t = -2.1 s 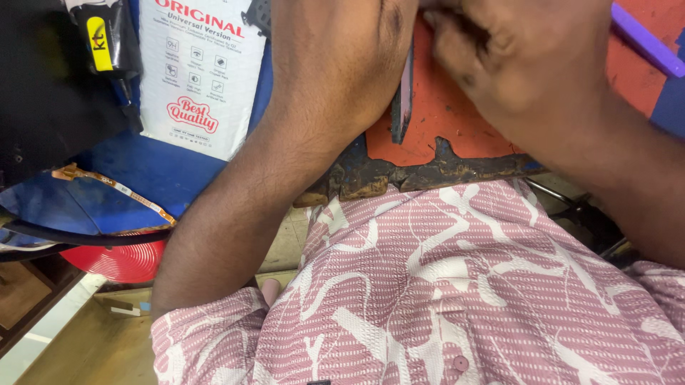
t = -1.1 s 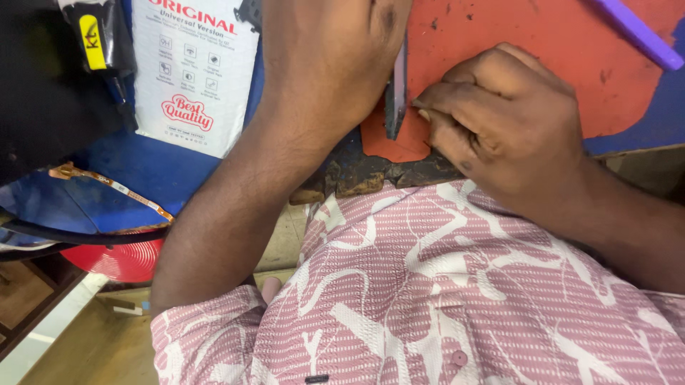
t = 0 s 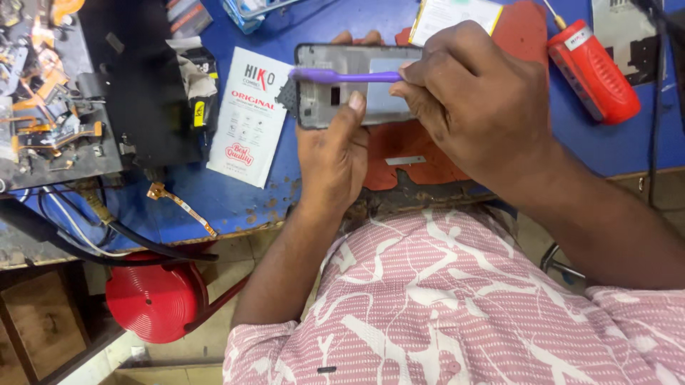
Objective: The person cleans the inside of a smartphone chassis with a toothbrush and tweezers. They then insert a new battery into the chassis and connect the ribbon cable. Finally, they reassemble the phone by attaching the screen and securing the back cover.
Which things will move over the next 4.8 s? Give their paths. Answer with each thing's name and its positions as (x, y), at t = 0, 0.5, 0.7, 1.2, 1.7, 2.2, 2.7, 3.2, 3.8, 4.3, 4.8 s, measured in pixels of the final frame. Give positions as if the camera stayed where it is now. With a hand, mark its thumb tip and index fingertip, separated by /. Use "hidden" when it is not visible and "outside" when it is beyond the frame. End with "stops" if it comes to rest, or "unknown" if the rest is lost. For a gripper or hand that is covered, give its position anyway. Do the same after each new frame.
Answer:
smartphone chassis: (369, 88) (377, 93) (352, 101) (332, 111) (338, 111) (350, 128) (337, 128) (354, 144) (364, 142) stops
purple toothbrush: (385, 77) (457, 72) (466, 66) (536, 64) (527, 110) (546, 75) (495, 110) (507, 119) stops
small metal blade: (406, 160) (406, 160) (406, 160) (406, 160) (406, 160) (406, 160) (406, 160) (396, 139) (386, 116) stops
left hand: (361, 97)/(341, 49) (359, 107)/(340, 48) (343, 112)/(315, 60) (318, 120)/(294, 65) (321, 125)/(293, 64) (329, 137)/(311, 78) (343, 158)/(287, 80) (390, 200)/(330, 101) (394, 200)/(331, 112) (400, 200)/(338, 110) (399, 195)/(340, 109)
right hand: (412, 91)/(435, 84) (484, 91)/(513, 83) (473, 76)/(501, 75) (556, 95)/(574, 90) (537, 125)/(567, 117) (560, 110)/(568, 103) (475, 135)/(481, 132) (421, 157)/(431, 151) (419, 125)/(411, 120) (413, 133)/(413, 126) (412, 134)/(411, 127)

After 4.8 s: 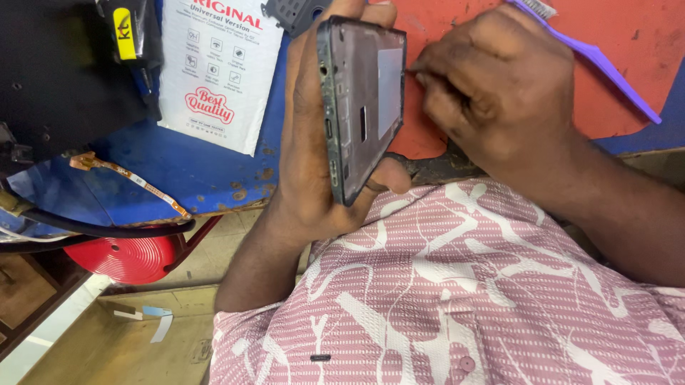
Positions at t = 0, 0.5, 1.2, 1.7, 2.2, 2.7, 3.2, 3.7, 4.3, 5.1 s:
smartphone chassis: (366, 105) (366, 108) (365, 107) (367, 107) (364, 108) (359, 110) (351, 118) (378, 146) (399, 161) (397, 167)
small metal blade: (410, 71) (411, 74) (413, 84) (414, 101) (414, 101) (411, 107) (411, 112) (423, 98) (424, 101) (418, 143)
left hand: (420, 187)/(327, 47) (415, 187)/(331, 48) (413, 187)/(333, 47) (414, 185)/(329, 51) (412, 186)/(325, 56) (404, 190)/(319, 61) (398, 193)/(317, 55) (422, 203)/(350, 124) (424, 202)/(403, 214) (436, 190)/(404, 217)
right hand: (434, 76)/(436, 67) (436, 81)/(436, 76) (434, 91)/(436, 83) (423, 106)/(433, 99) (430, 106)/(432, 100) (428, 112)/(430, 104) (420, 118)/(423, 104) (440, 110)/(440, 97) (436, 108)/(440, 94) (435, 147)/(437, 137)

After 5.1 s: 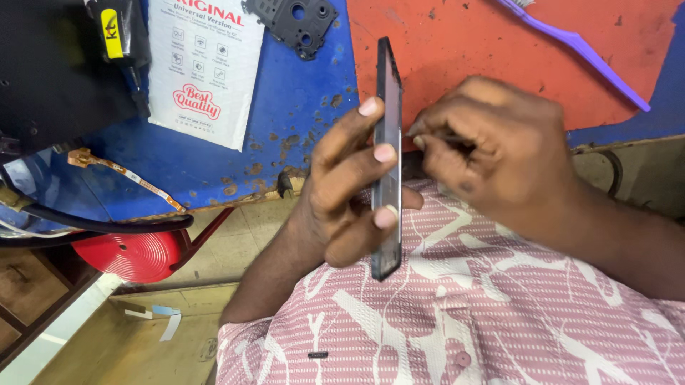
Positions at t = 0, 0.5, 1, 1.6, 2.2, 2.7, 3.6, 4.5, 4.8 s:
smartphone chassis: (387, 158) (297, 97) (273, 102) (308, 98) (331, 119) (389, 143) (378, 143) (343, 140) (258, 119)
purple toothbrush: (572, 40) (572, 58) (484, 106) (504, 138) (567, 85) (436, 101) (540, 92) (484, 73) outside
small metal blade: (407, 135) (433, 139) stops
left hand: (427, 183)/(392, 203) (354, 188)/(226, 79) (300, 188)/(189, 47) (279, 181)/(226, 27) (291, 191)/(254, 23) (373, 212)/(350, 72) (361, 213)/(321, 29) (331, 234)/outside (212, 225)/outside
right hand: (425, 141)/(426, 130) (559, 68)/(581, 48) (485, 114)/(510, 116) (536, 118)/(558, 129) (578, 83)/(589, 76) (447, 114)/(469, 99) (552, 83)/(586, 83) (486, 72)/(512, 72) (620, 36)/(637, 19)

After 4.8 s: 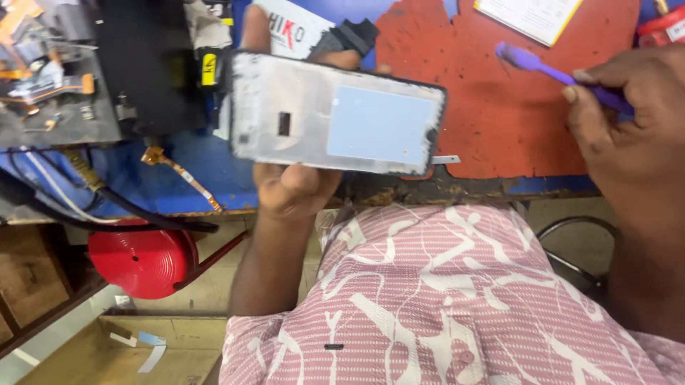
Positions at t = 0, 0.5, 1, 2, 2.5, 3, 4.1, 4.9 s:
smartphone chassis: (336, 115) (424, 164) (419, 158) (251, 205) (258, 203) (254, 197) (346, 59) (387, 112)
purple toothbrush: (567, 79) (550, 115) hidden hidden hidden (571, 136) stops
white HIKO screen sleeve: (289, 37) (289, 37) (289, 37) (288, 85) (316, 76) hidden hidden (319, 71)
replacement screen with green backing: hidden hidden hidden hidden hidden hidden (587, 61) (538, 113)
left hand: (306, 168)/(265, 28) (355, 133)/(447, 139) (385, 137)/(427, 119) (257, 207)/(261, 159) (270, 211)/(263, 155) (305, 225)/(265, 147) (370, 117)/(318, 7) (423, 142)/(415, 65)
right hand: (584, 109)/(594, 99) (528, 126)/(544, 91) (494, 115)/(485, 66) (299, 70)/(321, 33) (308, 26)/(330, 38) unknown

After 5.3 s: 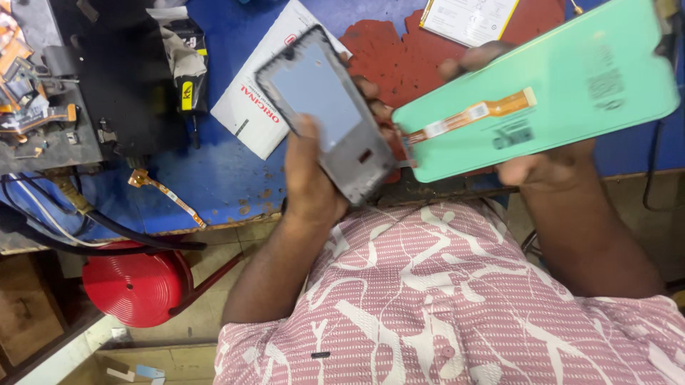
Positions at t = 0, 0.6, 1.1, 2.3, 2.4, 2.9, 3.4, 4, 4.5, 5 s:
smartphone chassis: (326, 115) (280, 105) (328, 125) (374, 113) (371, 111) (370, 128) (356, 129) (348, 124) (346, 121) (358, 117)
replacement screen with green backing: (535, 94) (499, 131) (476, 127) (385, 113) (382, 112) (369, 125) (356, 127) (348, 122) (346, 120) (358, 115)
left hand: (305, 123)/(342, 71) (231, 152)/(271, 67) (312, 191)/(310, 71) (380, 171)/(367, 83) (377, 167)/(366, 84) (360, 127)/(348, 72) (322, 108)/(328, 66) (313, 100)/(315, 77) (315, 94)/(315, 84) (323, 106)/(314, 63)
right hand: (502, 178)/(500, 61) (448, 197)/(530, 103) (430, 203)/(501, 108) (379, 182)/(393, 103) (377, 183)/(389, 103) (364, 170)/(368, 114) (423, 144)/(420, 123) (422, 137)/(416, 131) (417, 135)/(414, 131) (418, 151)/(422, 130)

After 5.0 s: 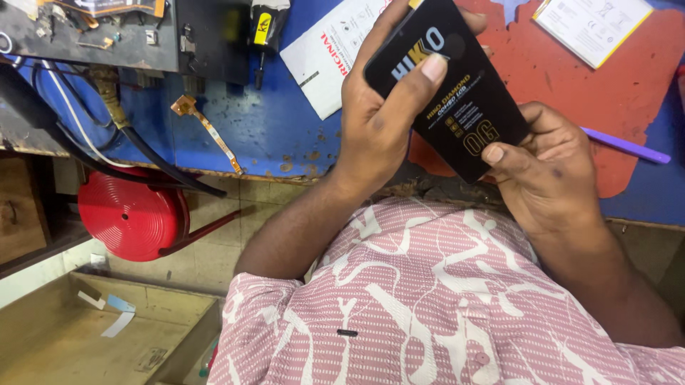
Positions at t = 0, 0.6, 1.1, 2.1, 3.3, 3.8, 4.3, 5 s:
smartphone chassis: (449, 91) (433, 99) (437, 109) (393, 103) (381, 101) (396, 109) (402, 104) (416, 103)
left hand: (429, 65)/(431, 14) (356, 62)/(426, 19) (369, 57)/(466, 76) (326, 66)/(389, 16) (315, 66)/(377, 20) (337, 64)/(399, 18) (342, 59)/(408, 17) (349, 69)/(431, 47)
right hand: (493, 145)/(504, 124) (457, 179)/(446, 165) (500, 144)/(513, 140) outside (510, 160)/(517, 151) outside outside (505, 145)/(525, 137)

